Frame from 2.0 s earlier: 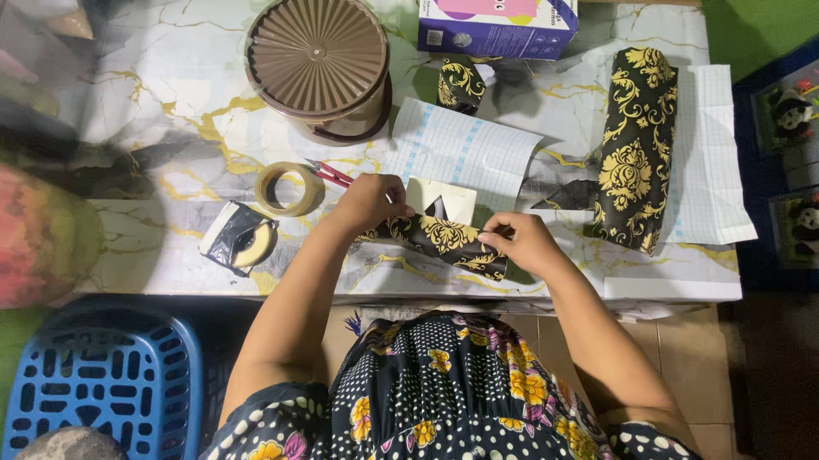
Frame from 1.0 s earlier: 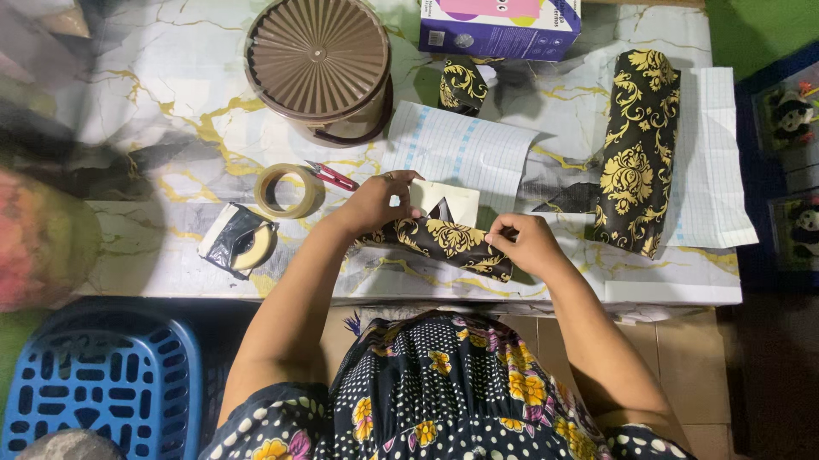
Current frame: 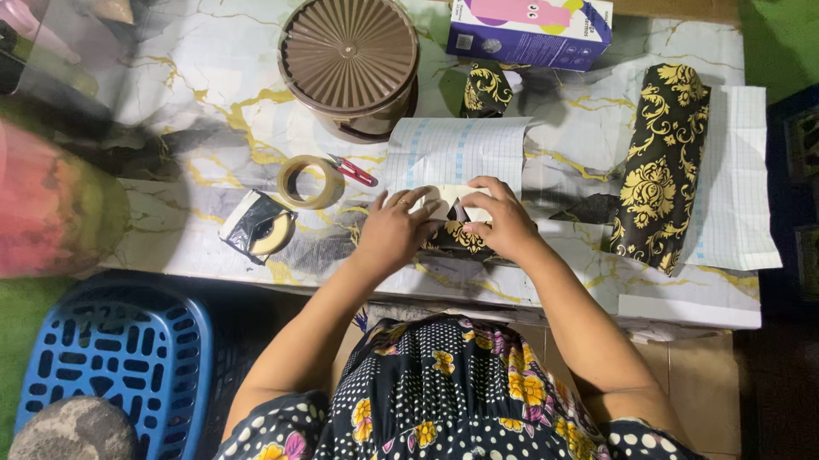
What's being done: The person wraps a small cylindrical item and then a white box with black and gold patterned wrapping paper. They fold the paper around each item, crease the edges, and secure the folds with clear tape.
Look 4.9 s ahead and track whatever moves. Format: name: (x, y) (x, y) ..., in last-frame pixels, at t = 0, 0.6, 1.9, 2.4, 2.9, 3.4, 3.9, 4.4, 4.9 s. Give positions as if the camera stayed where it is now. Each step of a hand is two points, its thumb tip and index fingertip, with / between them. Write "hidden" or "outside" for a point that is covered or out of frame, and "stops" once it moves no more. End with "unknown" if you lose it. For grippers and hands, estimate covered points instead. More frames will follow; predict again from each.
small white box: (452, 208) (453, 211) (455, 226) (456, 213) (459, 207) (461, 214) stops
black and gold wrapping paper sheet: (452, 230) (455, 233) (451, 264) (452, 255) stops
left hand: (430, 228)/(434, 203) (429, 240)/(419, 214) (406, 219)/(416, 215) (412, 217)/(411, 229) (408, 238)/(416, 223) (409, 243)/(417, 215) stops
right hand: (466, 231)/(465, 211) (475, 210)/(476, 187) (473, 233)/(461, 191) (466, 219)/(481, 177) (471, 231)/(487, 173) (494, 208)/(486, 207) (462, 256)/(477, 179) (465, 257)/(476, 181) (470, 263)/(476, 186)

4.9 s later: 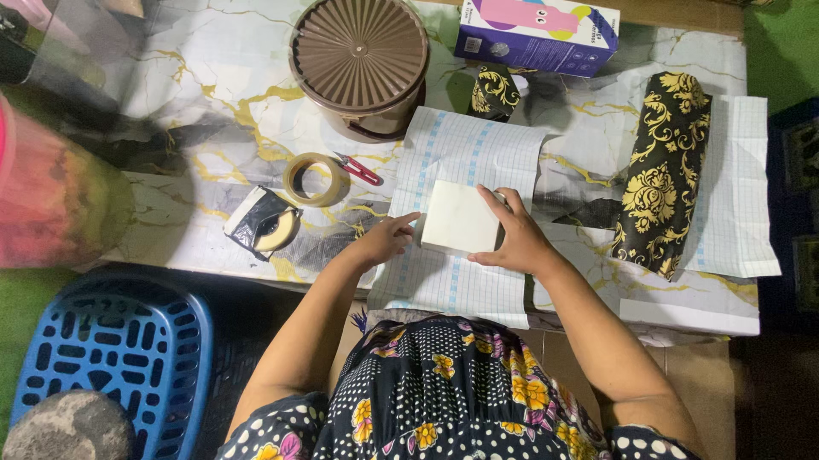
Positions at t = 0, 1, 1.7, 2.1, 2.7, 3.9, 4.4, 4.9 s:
small white box: (462, 217) (465, 217) (470, 216) (470, 216) (472, 199) stops
black and gold wrapping paper sheet: (456, 257) (456, 257) (461, 255) (467, 258) (469, 224) stops
left hand: (408, 241)/(419, 214) (412, 240)/(425, 221) (414, 311)/(421, 280) (432, 252)/(432, 249) (438, 213)/(436, 190) (455, 259)/(472, 231) (359, 199)/(362, 178) (434, 194)/(440, 170)
right hand: (473, 264)/(479, 188) (477, 260)/(478, 186) (540, 241)/(545, 230) (505, 297)/(518, 277) (499, 229)/(514, 222) (494, 220)/(506, 218) stops

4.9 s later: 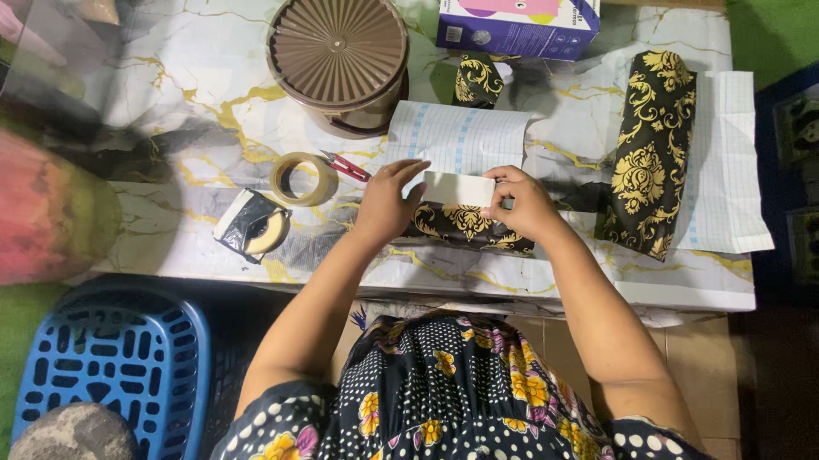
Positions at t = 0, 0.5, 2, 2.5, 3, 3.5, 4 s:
left hand: (421, 187)/(426, 163) (451, 202)/(451, 180) (439, 243)/(446, 228) (442, 241)/(450, 218) (434, 236)/(454, 212) stops
right hand: (483, 214)/(495, 208) (483, 219)/(495, 211) (464, 222)/(464, 181) (464, 174)/(465, 162) (434, 68)/(430, 63) (423, 31)/(419, 36) (430, 37)/(430, 38)

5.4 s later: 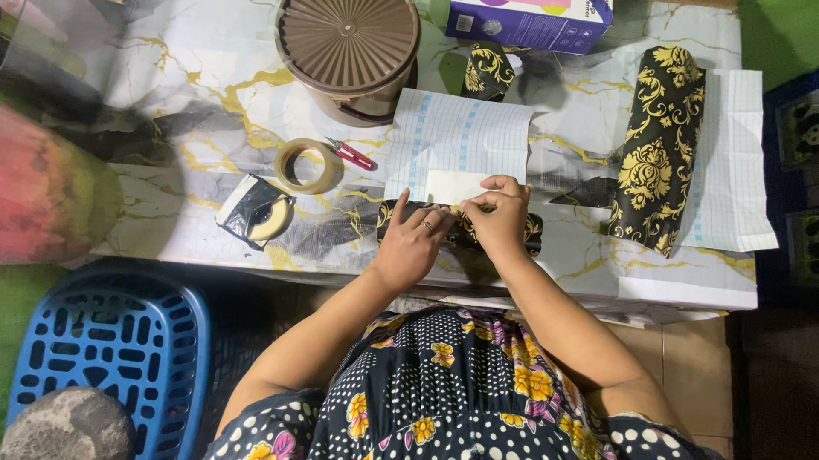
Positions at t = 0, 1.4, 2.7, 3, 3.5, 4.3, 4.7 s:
black and gold wrapping paper sheet: (458, 212) (462, 204) (466, 198) (470, 206) stops
left hand: (437, 236)/(452, 212) (444, 216)/(455, 193) (447, 224)/(457, 202) (451, 221)/(465, 188) (444, 220)/(459, 210) (446, 226)/(462, 215) (456, 239)/(464, 220)
right hand: (465, 205)/(472, 207) (477, 214)/(478, 193) (507, 187)/(501, 193) (503, 222)/(497, 220) (541, 235)/(529, 226) (534, 241)/(541, 236) (536, 230)/(545, 221)

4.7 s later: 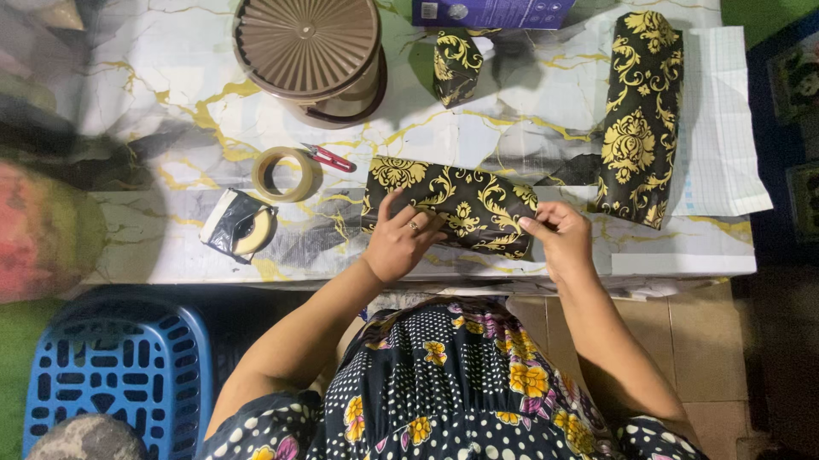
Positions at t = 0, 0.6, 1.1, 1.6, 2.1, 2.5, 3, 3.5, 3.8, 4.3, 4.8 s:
black and gold wrapping paper sheet: (452, 204) (447, 197) (438, 200) (446, 202) (450, 203) (449, 202) (449, 198) (453, 199) (454, 199) (444, 199) (428, 190)
left hand: (440, 238)/(445, 218) (438, 241)/(445, 229) (426, 250)/(436, 235) (432, 252)/(446, 226) (435, 255)/(455, 222) (433, 257)/(458, 222) (440, 259)/(453, 226) (433, 243)/(443, 232) (439, 240)/(450, 205) (434, 237)/(438, 216) (425, 227)/(424, 214)
right hand: (521, 219)/(530, 210) (464, 220)/(457, 210) (441, 221)/(437, 198) (479, 216)/(458, 195) (472, 188)/(462, 178) (469, 172)/(459, 165) (465, 218)/(454, 211) (463, 234)/(460, 234) (463, 236)/(455, 223) (457, 244)/(455, 220) (444, 220)/(439, 215)

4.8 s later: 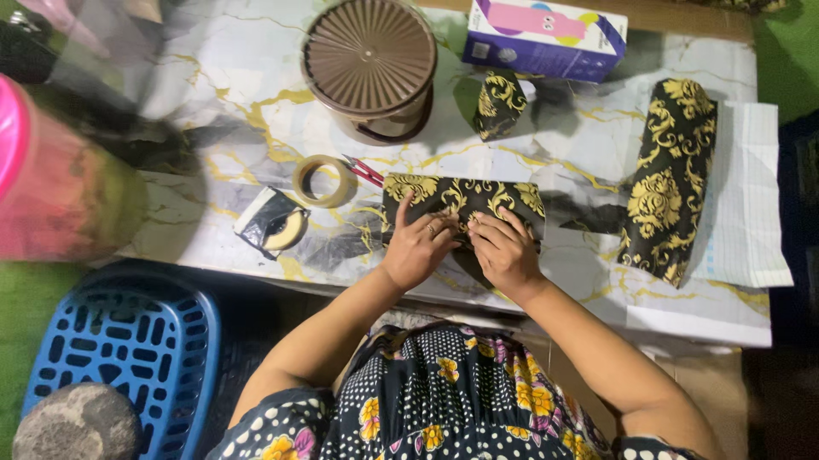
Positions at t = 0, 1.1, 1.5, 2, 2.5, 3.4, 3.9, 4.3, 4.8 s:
brown lidded container: (369, 61) (383, 63) (378, 75) stops
piece of clear tape: hidden hidden hidden (449, 68) (454, 118) (465, 220) stops
left hand: (455, 244)/(456, 231) (455, 229)/(463, 215) (456, 233)/(462, 218) (457, 234)/(465, 217) (459, 234)/(464, 220) (458, 237)/(457, 228) (460, 238)/(454, 226) (461, 239)/(461, 225) (461, 240)/(462, 230)
right hand: (475, 239)/(471, 234) (445, 97)/(443, 88) (458, 64)/(456, 74) (457, 64)/(459, 63) (481, 70)/(482, 69) (473, 222)/(478, 222) stops

